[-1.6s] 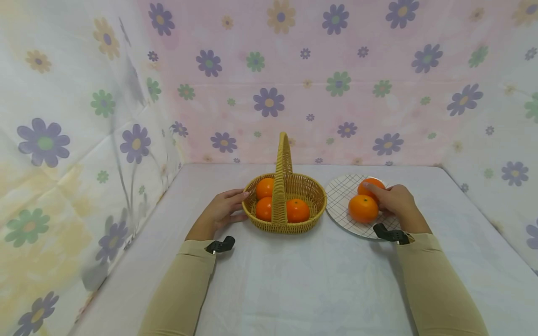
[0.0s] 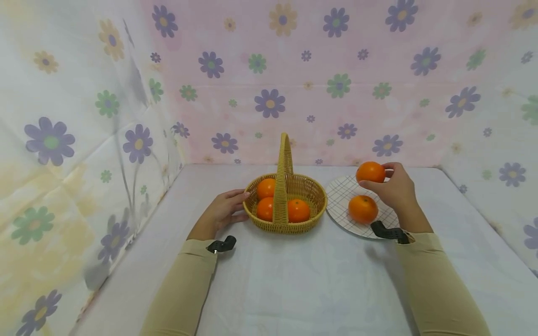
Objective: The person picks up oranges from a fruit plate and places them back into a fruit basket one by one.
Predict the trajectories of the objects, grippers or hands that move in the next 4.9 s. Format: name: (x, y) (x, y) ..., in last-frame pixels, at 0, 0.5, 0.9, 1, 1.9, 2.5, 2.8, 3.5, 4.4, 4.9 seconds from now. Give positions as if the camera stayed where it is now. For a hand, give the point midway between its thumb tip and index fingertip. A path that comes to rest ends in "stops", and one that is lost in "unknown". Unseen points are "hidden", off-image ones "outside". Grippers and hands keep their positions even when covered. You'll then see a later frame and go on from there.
orange: (371, 175) (367, 171) (364, 167) (364, 166) (346, 172) (330, 177) (322, 182) (316, 188) (312, 190) (311, 192)
right hand: (367, 173) (362, 170) (361, 167) (361, 166) (339, 171) (322, 178) (317, 182) (313, 189) (309, 190) (308, 191)

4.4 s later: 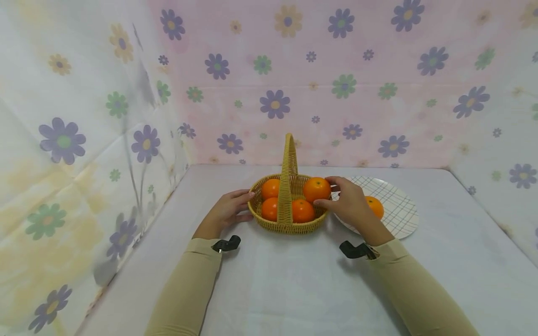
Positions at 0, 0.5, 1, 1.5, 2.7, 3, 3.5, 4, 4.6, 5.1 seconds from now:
orange: (317, 190) (316, 192) (314, 193) (314, 193) (303, 193) stops
right hand: (314, 190) (313, 192) (312, 193) (311, 193) (314, 196) (318, 194) (335, 195) (350, 197) (359, 205) (359, 204)

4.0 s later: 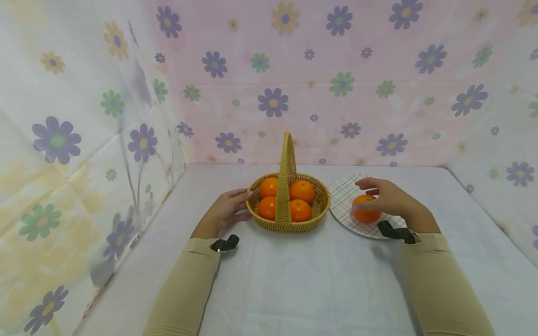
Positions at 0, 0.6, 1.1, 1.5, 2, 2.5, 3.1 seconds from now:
orange: (367, 209) (366, 209) (365, 208) (362, 199) (353, 188) (336, 181) (319, 189)
right hand: (348, 196) (358, 204) (357, 203) (354, 195) (347, 184) (330, 180) (312, 187)

